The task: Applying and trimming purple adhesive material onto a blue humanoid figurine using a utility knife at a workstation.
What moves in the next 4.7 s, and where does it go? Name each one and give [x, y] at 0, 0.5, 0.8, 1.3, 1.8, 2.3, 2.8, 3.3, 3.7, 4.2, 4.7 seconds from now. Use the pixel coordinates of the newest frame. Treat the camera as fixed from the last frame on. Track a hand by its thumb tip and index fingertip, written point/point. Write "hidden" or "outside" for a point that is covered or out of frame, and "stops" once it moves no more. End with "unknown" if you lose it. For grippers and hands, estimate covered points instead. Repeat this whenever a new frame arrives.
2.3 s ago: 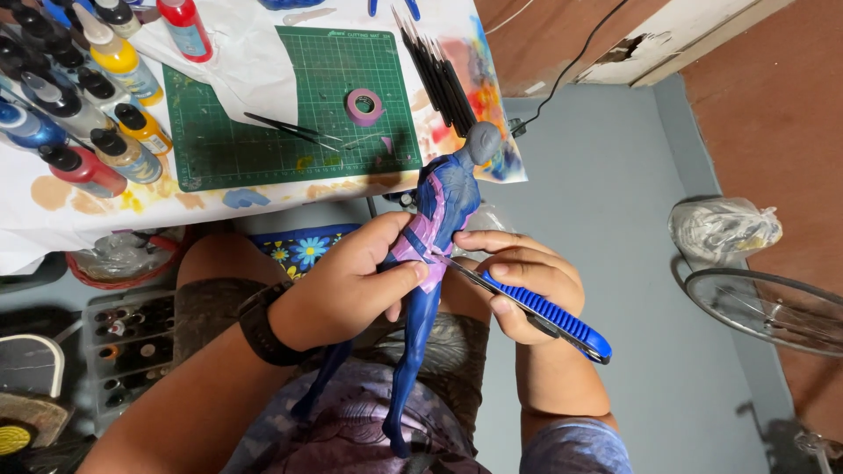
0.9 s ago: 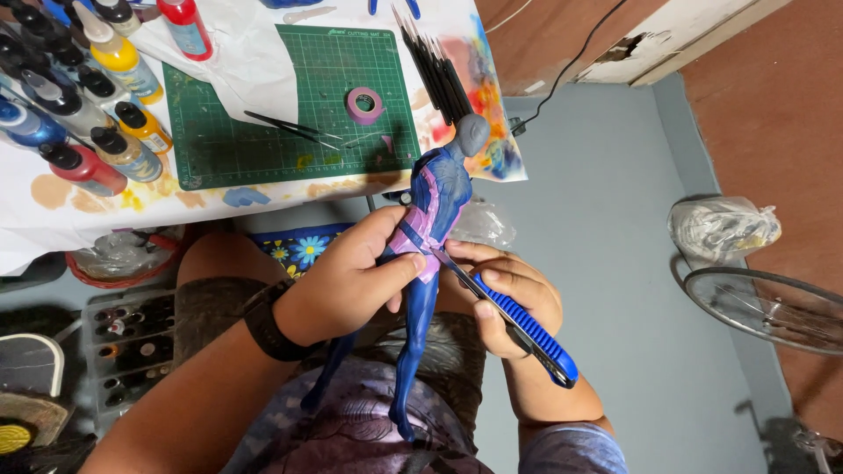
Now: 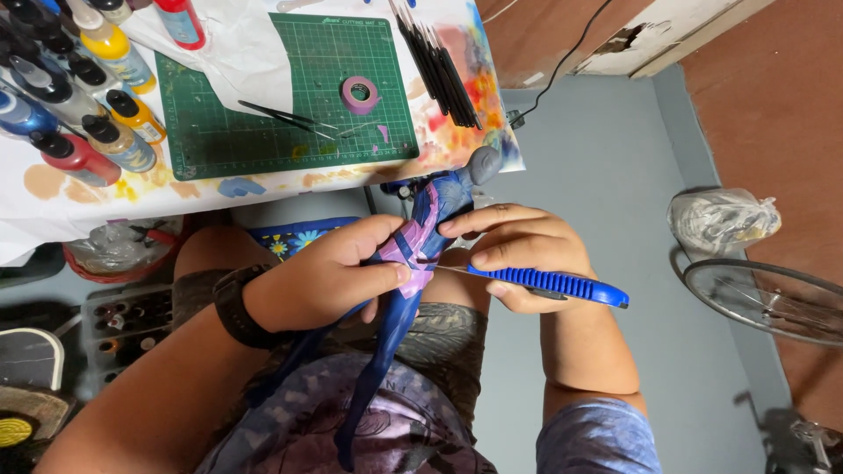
left hand: [408, 272]/[431, 238] [410, 273]/[432, 239] [409, 272]/[430, 239] [408, 269]/[434, 237] [410, 276]/[437, 245] [406, 286]/[436, 255] [406, 290]/[436, 260] [402, 281]/[423, 250] stops
right hand: [489, 286]/[472, 269] [491, 286]/[475, 269] [494, 286]/[478, 269] [495, 289]/[482, 269] [498, 286]/[481, 271] [499, 290]/[482, 278] [503, 292]/[486, 283] [508, 287]/[495, 270] [494, 293]/[482, 274] stops

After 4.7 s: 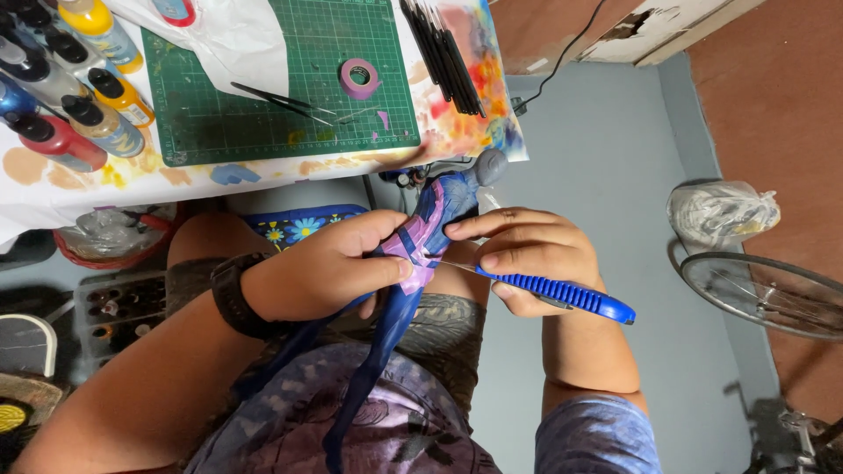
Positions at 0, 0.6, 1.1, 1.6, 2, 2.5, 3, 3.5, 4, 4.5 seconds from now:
blue humanoid figurine: [411, 257] [412, 255] [410, 257] [412, 273] [412, 272] [408, 245] [374, 197] [429, 233] [440, 253] [430, 233]
blue utility knife: [548, 290] [545, 296] [546, 297] [557, 304] [561, 304] [524, 302] [538, 298] [561, 229] [562, 242] [533, 345]
left hand: [406, 270]/[431, 243] [410, 269]/[438, 240] [409, 268]/[443, 240] [405, 281]/[435, 262] [405, 279]/[437, 259] [406, 257]/[417, 216] [391, 213]/[390, 178] [446, 256]/[449, 210] [423, 289]/[442, 224] [411, 281]/[429, 207]
right hand: [496, 285]/[481, 270] [498, 290]/[486, 272] [500, 291]/[488, 275] [507, 298]/[492, 288] [509, 299]/[494, 290] [487, 293]/[491, 261] [522, 287]/[527, 256] [554, 216]/[556, 188] [524, 231]/[521, 183] [496, 333]/[505, 305]

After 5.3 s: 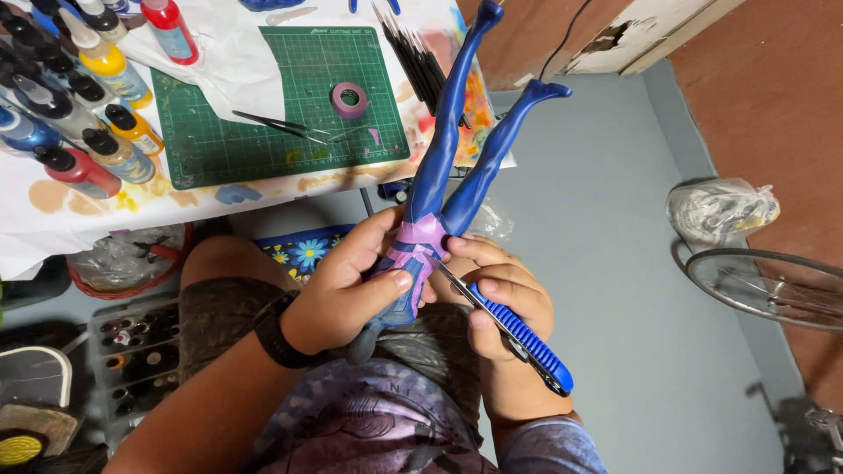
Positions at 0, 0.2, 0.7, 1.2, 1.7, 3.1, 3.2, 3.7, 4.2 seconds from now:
blue humanoid figurine: [421, 234] [422, 234] [420, 233] [423, 235] [423, 234] [424, 233] [423, 233] [423, 231] [336, 203]
blue utility knife: [511, 330] [511, 330] [508, 323] [513, 323] [516, 322] [517, 327] [516, 327] [534, 315] [503, 246]
left hand: [413, 284]/[424, 212] [413, 282]/[424, 212] [409, 281]/[420, 213] [418, 281]/[425, 214] [408, 278]/[422, 218] [407, 277]/[426, 218] [409, 276]/[426, 218] [405, 274]/[423, 217] [336, 245]/[335, 179]
right hand: [475, 317]/[481, 288] [476, 318]/[482, 289] [474, 310]/[479, 284] [480, 312]/[483, 286] [482, 311]/[484, 288] [478, 314]/[482, 287] [479, 313]/[483, 288] [504, 307]/[507, 279] [478, 227]/[494, 201]

